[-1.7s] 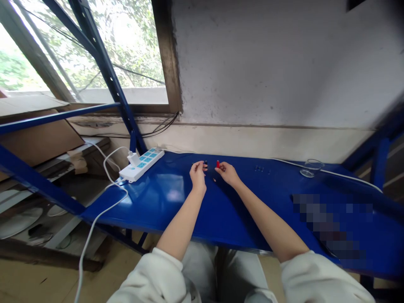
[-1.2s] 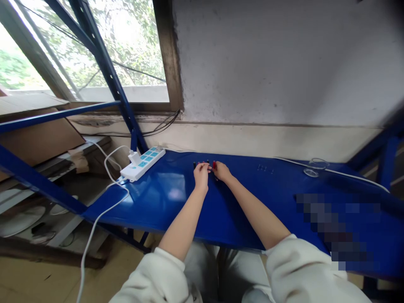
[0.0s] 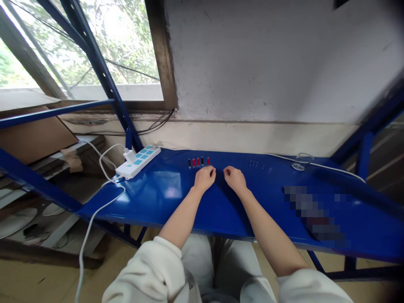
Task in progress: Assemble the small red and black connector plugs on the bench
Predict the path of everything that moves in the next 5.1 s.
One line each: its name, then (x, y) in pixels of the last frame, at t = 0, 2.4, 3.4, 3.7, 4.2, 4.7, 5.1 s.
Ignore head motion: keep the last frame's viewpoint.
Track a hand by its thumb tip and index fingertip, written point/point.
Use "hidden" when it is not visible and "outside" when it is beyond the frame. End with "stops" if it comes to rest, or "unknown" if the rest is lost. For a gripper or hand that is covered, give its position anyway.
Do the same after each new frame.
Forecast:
red connector plug: (208, 161) (218, 164) (216, 170) (217, 171) (220, 166) (225, 156) (224, 156)
left hand: (215, 171)/(216, 173) (214, 163)/(213, 162) (217, 163)/(216, 167) (217, 165)/(218, 167) (214, 165)/(215, 167) (216, 169)/(218, 172) (217, 169)/(218, 174)
right hand: (226, 171)/(224, 173) (225, 163)/(224, 167) (218, 169)/(219, 172) (218, 171)/(219, 173) (219, 166)/(221, 168) (225, 159)/(226, 160) (224, 160)/(226, 160)

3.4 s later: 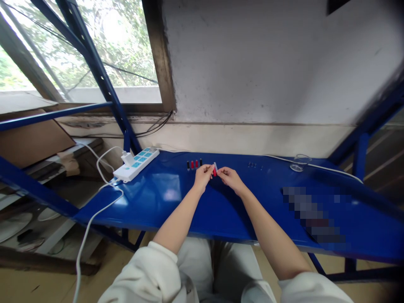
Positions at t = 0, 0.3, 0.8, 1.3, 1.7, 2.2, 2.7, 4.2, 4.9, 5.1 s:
red connector plug: (215, 173) (215, 174) (219, 169) (224, 158) stops
black connector plug: (201, 162) (201, 162) (201, 162) (201, 162) (201, 162) (201, 162) hidden (215, 166) stops
left hand: (215, 165)/(215, 169) (216, 167)/(217, 169) (212, 167)/(213, 169) (215, 171)/(216, 175) (215, 172)/(217, 176) (214, 172)/(216, 175) (206, 169)/(201, 155) (214, 166)/(215, 164) (212, 166)/(213, 163) (212, 165)/(212, 163)
right hand: (217, 171)/(218, 174) (216, 173)/(217, 176) (218, 169)/(220, 170) (223, 161)/(224, 162) (223, 162)/(224, 162) (226, 164)/(225, 163) (226, 168)/(228, 167) (224, 161)/(224, 172) (222, 162)/(222, 170) (221, 164)/(221, 168)

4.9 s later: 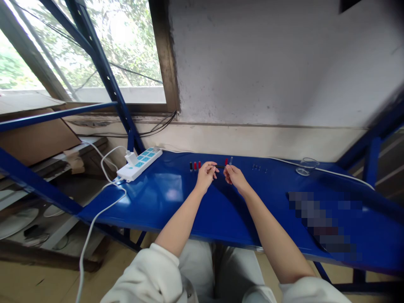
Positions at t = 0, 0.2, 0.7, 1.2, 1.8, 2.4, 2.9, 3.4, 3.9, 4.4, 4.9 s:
black connector plug: (218, 167) (218, 168) (218, 168) (217, 167) (218, 167) (219, 173) (227, 163) stops
red connector plug: (199, 165) (199, 165) (199, 165) (199, 165) (199, 165) (199, 165) (199, 165) (199, 165) (199, 165) (199, 165) (221, 170)
left hand: (216, 167)/(216, 165) (215, 166)/(215, 164) (213, 164)/(213, 166) (211, 163)/(212, 166) (216, 166)/(216, 169) (219, 169)/(219, 170) (218, 175)/(220, 176) (219, 175)/(221, 177) (208, 171)/(202, 158) (202, 168)/(204, 165) (220, 170)/(220, 169)
right hand: (226, 164)/(225, 172) (225, 166)/(225, 170) (223, 168)/(223, 170) (224, 166)/(225, 171) (224, 168)/(224, 169) (218, 177)/(221, 179) (228, 166)/(229, 167) (227, 167)/(229, 168) (228, 168)/(231, 170) (223, 176)/(226, 179) (228, 165)/(227, 176)

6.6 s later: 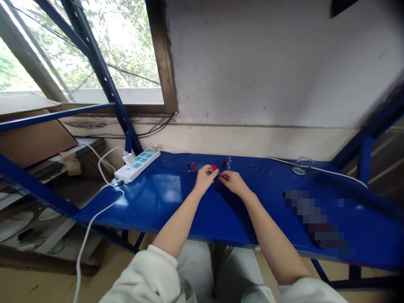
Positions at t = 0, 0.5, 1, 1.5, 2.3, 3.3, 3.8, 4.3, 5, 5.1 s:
red connector plug: (215, 167) (215, 170) (223, 168) stops
red connector plug: (193, 167) (193, 167) (193, 167) (193, 167) hidden (219, 170) (219, 169) (217, 170) stops
left hand: (218, 170)/(215, 172) (218, 173)/(216, 173) (224, 171)/(223, 172) (226, 170)/(224, 171) (198, 170)/(191, 158) (216, 169)/(217, 168) (217, 168)/(215, 168) (220, 173)/(218, 171) (216, 168)/(214, 169) (217, 169)/(214, 169)
right hand: (220, 179)/(219, 179) (230, 172)/(231, 173) (229, 172)/(230, 172) (229, 172)/(230, 172) (228, 176)/(230, 179) (225, 166)/(224, 177) (223, 168)/(222, 170) (220, 175)/(218, 174) (228, 177)/(226, 176) (231, 176)/(229, 175)

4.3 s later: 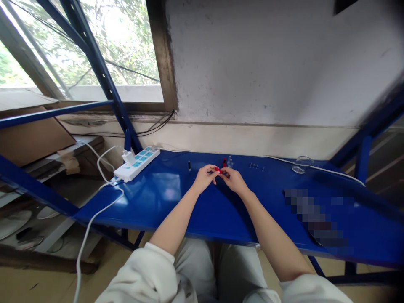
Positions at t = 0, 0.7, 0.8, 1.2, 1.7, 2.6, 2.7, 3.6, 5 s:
black connector plug: (189, 166) (189, 166) (189, 166) (189, 166) (189, 166) hidden hidden (215, 169) (212, 170)
left hand: (220, 172)/(219, 170) (216, 167)/(214, 167) (217, 167)/(215, 168) (221, 173)/(220, 173) (225, 170)/(224, 170) (197, 161)/(194, 153) (192, 161)/(186, 152) (213, 168)/(214, 166) (209, 163)/(209, 175)
right hand: (220, 174)/(218, 173) (228, 176)/(227, 174) (231, 175)/(230, 173) (231, 174)/(231, 175) (230, 174)/(231, 175) (231, 176)/(234, 175) (231, 176)/(235, 178) (222, 167)/(221, 179) (220, 170)/(218, 175)

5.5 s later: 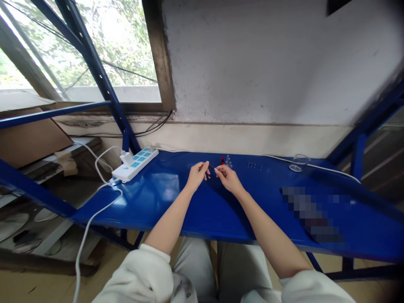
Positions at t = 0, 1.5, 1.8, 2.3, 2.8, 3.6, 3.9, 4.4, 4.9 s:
black connector plug: (211, 169) (221, 172) (220, 173) (220, 172) (218, 172) (218, 169) (218, 169) (217, 169) (221, 171)
left hand: (209, 163)/(210, 169) (222, 175)/(221, 175) (222, 174)/(221, 175) (222, 173)/(222, 166) (218, 171)/(221, 169) (220, 167)/(222, 165) (221, 166)/(221, 165) (221, 165)/(220, 166) (226, 170)/(226, 169)
right hand: (216, 171)/(215, 171) (230, 176)/(231, 178) (230, 178)/(231, 179) (230, 179)/(232, 178) (230, 178)/(232, 178) (229, 178)/(229, 178) (229, 177)/(229, 178) (228, 178)/(229, 178) (228, 174)/(228, 174)

